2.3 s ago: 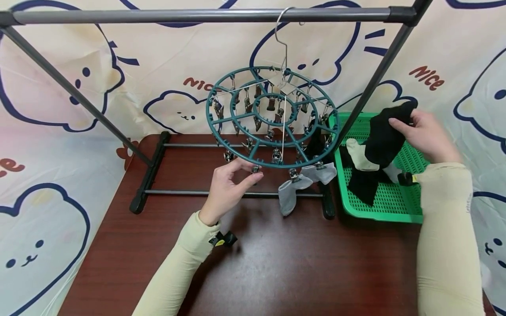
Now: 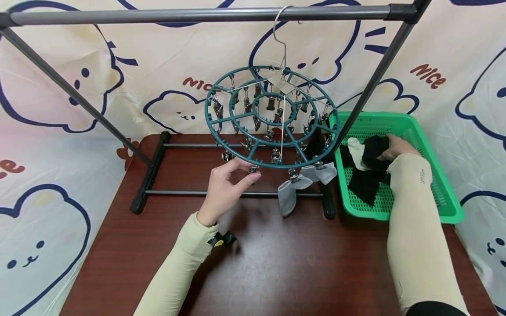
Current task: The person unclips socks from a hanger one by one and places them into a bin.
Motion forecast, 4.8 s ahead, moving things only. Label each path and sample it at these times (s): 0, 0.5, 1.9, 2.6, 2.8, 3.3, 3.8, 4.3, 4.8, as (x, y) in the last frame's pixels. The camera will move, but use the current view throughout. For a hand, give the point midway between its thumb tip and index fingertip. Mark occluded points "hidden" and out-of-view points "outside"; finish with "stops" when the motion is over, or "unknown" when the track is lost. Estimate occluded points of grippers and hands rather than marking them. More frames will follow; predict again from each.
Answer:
gray sock: (289, 194) (289, 194) (289, 194) (280, 199) (279, 202) (279, 204) (277, 206) stops
left hand: (252, 172) (251, 172) (249, 174) (247, 171) (249, 179) (274, 179) (282, 180) stops
right hand: (378, 141) (376, 148) (319, 177) (290, 188) (289, 189) stops

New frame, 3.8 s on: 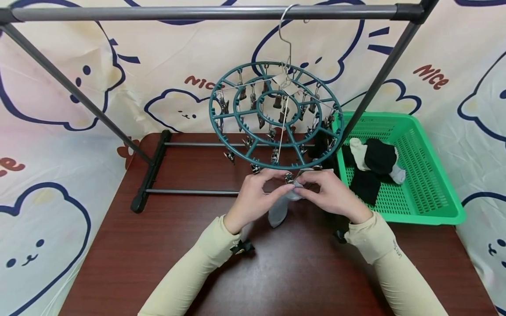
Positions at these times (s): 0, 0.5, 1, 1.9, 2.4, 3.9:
gray sock: (280, 206) (278, 207) (278, 207) (284, 208) (285, 209) (345, 170)
left hand: (285, 180) (285, 178) (285, 176) (284, 177) (281, 176) (274, 175)
right hand: (289, 191) (288, 191) (288, 191) (290, 194) (291, 197) (364, 162)

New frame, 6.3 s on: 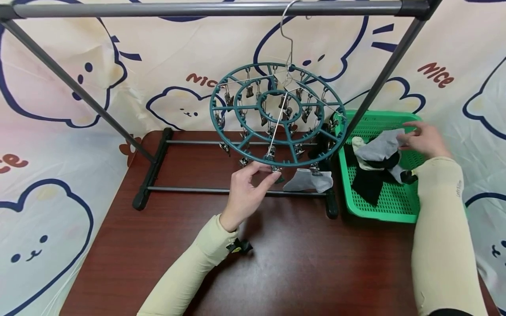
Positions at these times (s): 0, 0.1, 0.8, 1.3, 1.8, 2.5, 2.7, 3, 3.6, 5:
gray sock: (310, 181) (310, 181) (310, 181) (310, 181) (310, 181) (310, 181) (310, 181) (310, 181) (297, 185) (274, 200)
left hand: (273, 173) (273, 173) (274, 173) (275, 173) (275, 173) (272, 174) (271, 174) (266, 173) (257, 171) (276, 174)
right hand: (395, 129) (394, 130) (381, 146) (378, 150) (377, 150) (378, 125) (369, 141) (339, 175) (299, 186) (275, 193)

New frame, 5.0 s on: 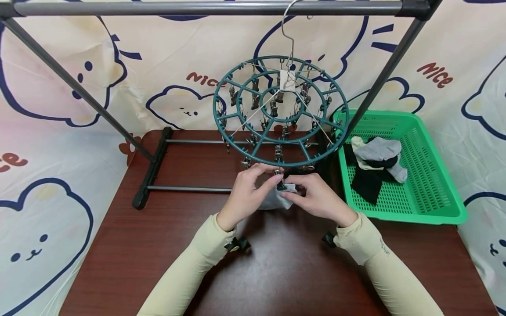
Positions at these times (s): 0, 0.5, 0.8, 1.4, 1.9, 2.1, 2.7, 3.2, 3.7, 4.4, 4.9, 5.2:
gray sock: (276, 198) (276, 201) (277, 201) (276, 204) (278, 209) (278, 210) (285, 211) (303, 197) (340, 175) (377, 153) (393, 141) (388, 141)
right hand: (275, 192) (276, 193) (276, 194) (279, 199) (278, 203) (278, 207) (286, 207) (310, 191) (353, 171) (394, 147) (403, 137) (399, 137)

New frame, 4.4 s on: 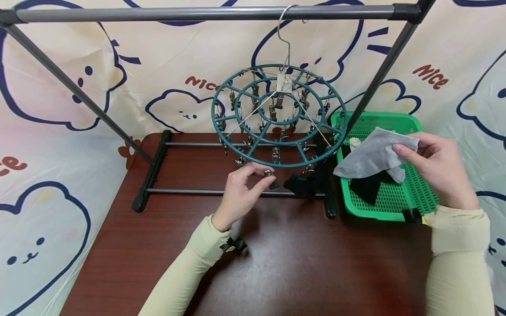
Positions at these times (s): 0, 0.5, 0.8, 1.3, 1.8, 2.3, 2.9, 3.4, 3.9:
gray sock: (374, 154) (390, 142) (384, 142) (369, 148) (370, 150) (370, 152) (368, 156) stops
right hand: (390, 148) (399, 137) (396, 137) (378, 142) (375, 135) (380, 135) (381, 141) (379, 150) (377, 152)

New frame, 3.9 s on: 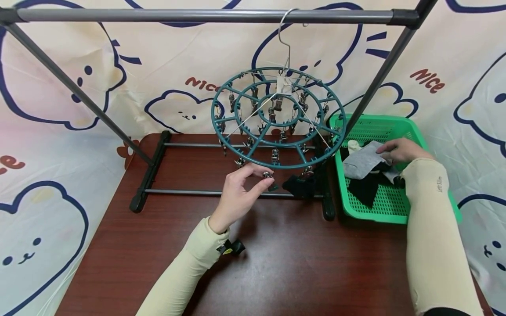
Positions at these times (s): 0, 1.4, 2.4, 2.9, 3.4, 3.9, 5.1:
black sock: (301, 186) (301, 186) (269, 201) (270, 203) (272, 204) (274, 207) (292, 211)
left hand: (267, 177) (240, 166) (260, 181) (273, 180) stops
right hand: (375, 154) (295, 186) (264, 201) (269, 205) (272, 205) (270, 207) (292, 215)

